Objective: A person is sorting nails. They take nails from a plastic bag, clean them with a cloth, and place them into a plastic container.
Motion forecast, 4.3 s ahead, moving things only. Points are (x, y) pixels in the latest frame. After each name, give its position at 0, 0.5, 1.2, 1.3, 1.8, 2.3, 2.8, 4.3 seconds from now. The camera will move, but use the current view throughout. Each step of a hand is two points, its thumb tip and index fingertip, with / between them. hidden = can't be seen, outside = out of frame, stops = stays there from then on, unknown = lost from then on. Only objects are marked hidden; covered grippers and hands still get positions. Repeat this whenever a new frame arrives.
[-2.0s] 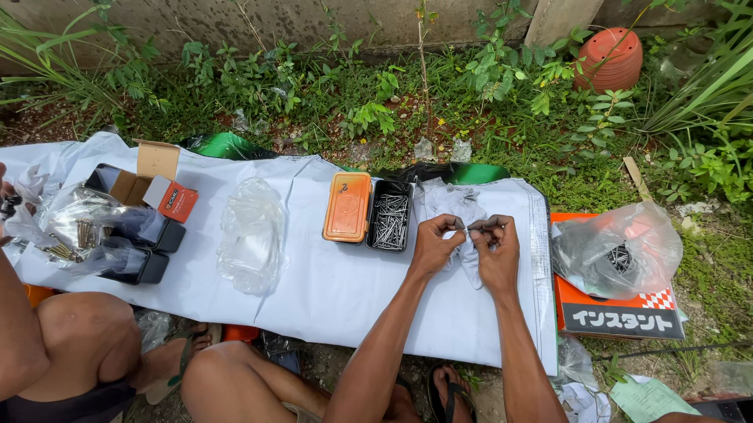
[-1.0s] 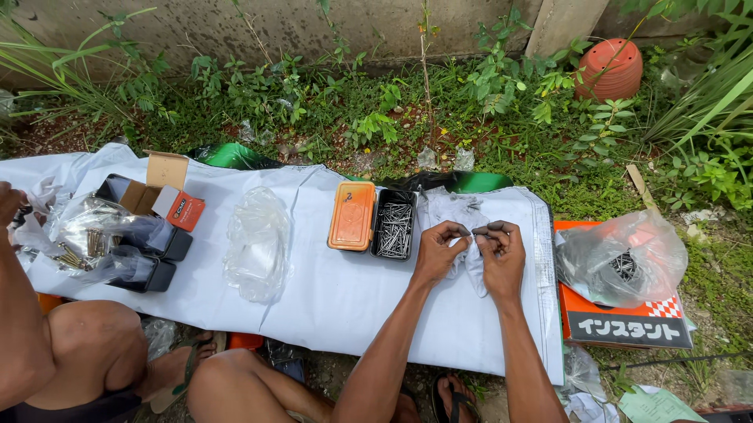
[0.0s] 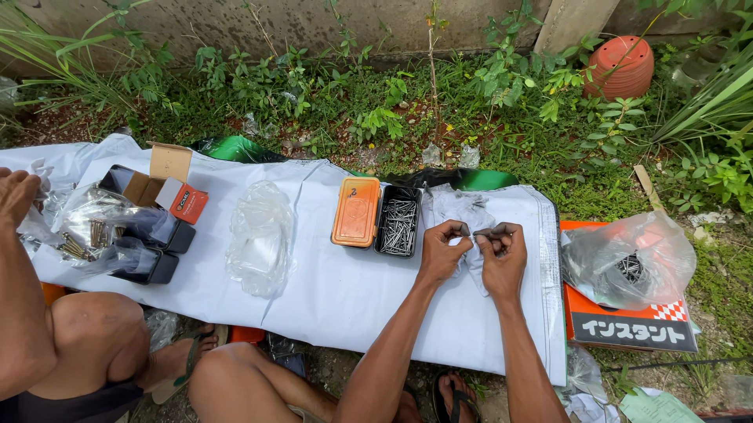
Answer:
small metal nails: (476, 235) (490, 233) (491, 233) (490, 232) (495, 232) (492, 232) (493, 231) (476, 234)
right hand: (480, 235)/(491, 232) (492, 229)/(502, 229) (492, 233)/(507, 230) (490, 233)/(503, 229) (495, 231)/(509, 228) (494, 231)/(509, 226) (495, 230)/(510, 227) (481, 235)/(486, 236)

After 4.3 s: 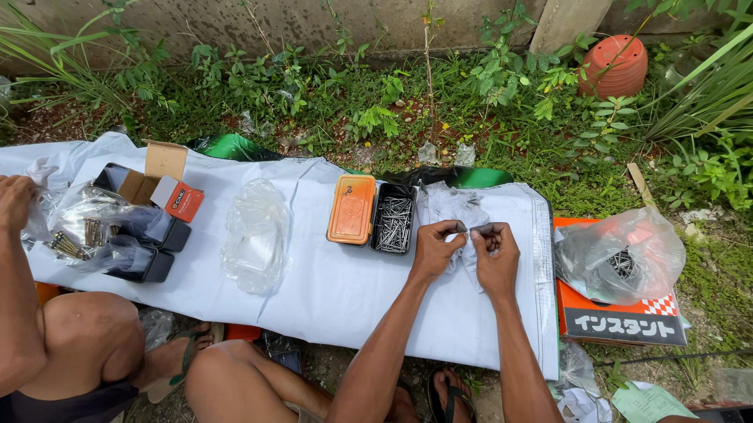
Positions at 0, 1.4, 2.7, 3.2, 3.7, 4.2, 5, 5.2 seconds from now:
small metal nails: hidden hidden hidden hidden (652, 243) (469, 245) (482, 224) (486, 223)
right hand: (475, 232)/(480, 232) (478, 229)/(484, 225) (611, 259)/(609, 254) (612, 259)/(617, 255) (653, 247)/(672, 245) (470, 252)/(476, 248) (479, 224)/(481, 218) (484, 222)/(490, 212)

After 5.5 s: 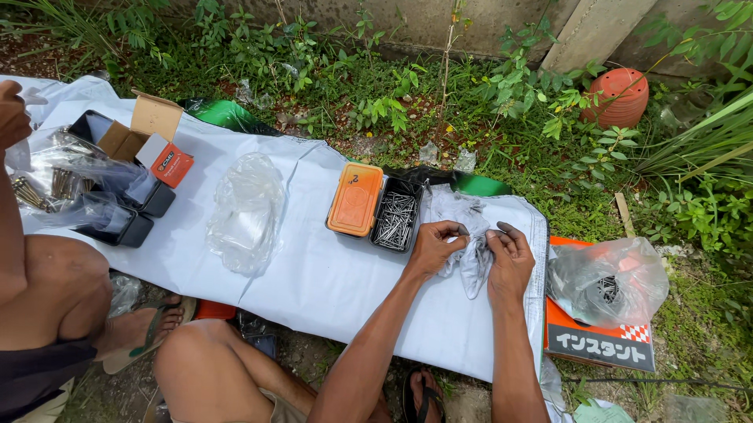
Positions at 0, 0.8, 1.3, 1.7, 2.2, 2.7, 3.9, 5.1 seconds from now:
small metal nails: (491, 233) (487, 233) (488, 234) (474, 237) (478, 237) (473, 239) (479, 239) (480, 237)
right hand: (488, 232)/(499, 223) (484, 234)/(491, 227) (488, 233)/(494, 227) (472, 237)/(479, 229) (479, 236)/(489, 227) (472, 242)/(483, 232) (477, 238)/(486, 236) (480, 237)/(489, 237)

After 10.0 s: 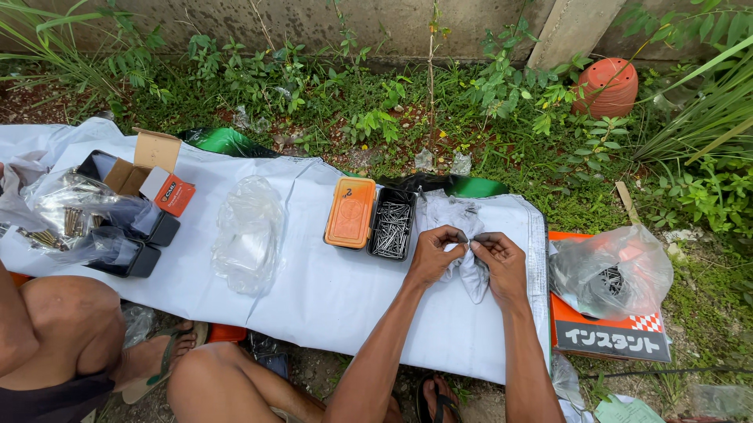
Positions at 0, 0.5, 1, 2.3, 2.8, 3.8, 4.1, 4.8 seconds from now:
left hand: (470, 247)/(468, 238) (466, 247)/(466, 239) (463, 247)/(463, 240) (464, 242)/(462, 237) (460, 234)/(461, 235) stops
right hand: (470, 242)/(476, 236) (468, 241)/(473, 237) (480, 237)/(482, 232) (615, 279)/(608, 274) (589, 277)/(596, 274) (587, 271)/(590, 276) (589, 270)/(593, 272) (601, 243)/(608, 239)

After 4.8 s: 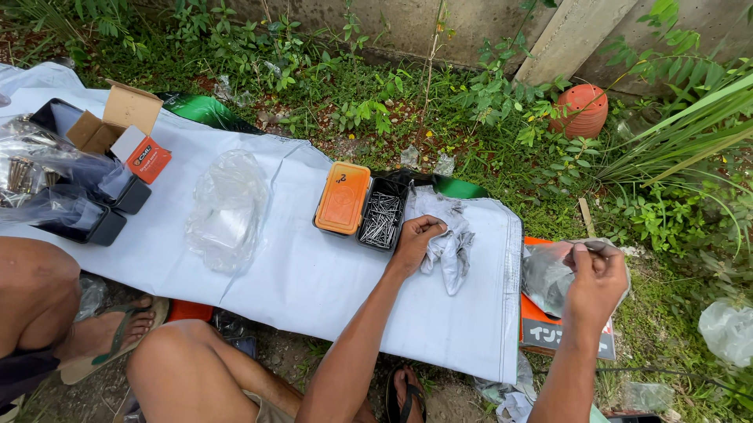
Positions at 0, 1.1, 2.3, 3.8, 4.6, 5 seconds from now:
small metal nails: (579, 244) (464, 241) (460, 232) (457, 237) (458, 236) (473, 231)
left hand: (446, 228)/(447, 227) (452, 230)/(451, 229) (453, 237)/(451, 230) stops
right hand: (578, 247)/(586, 244) (463, 242)/(467, 237) (463, 231)/(467, 232) (458, 237)/(465, 233) (459, 235)/(464, 232) (474, 231)/(484, 227)

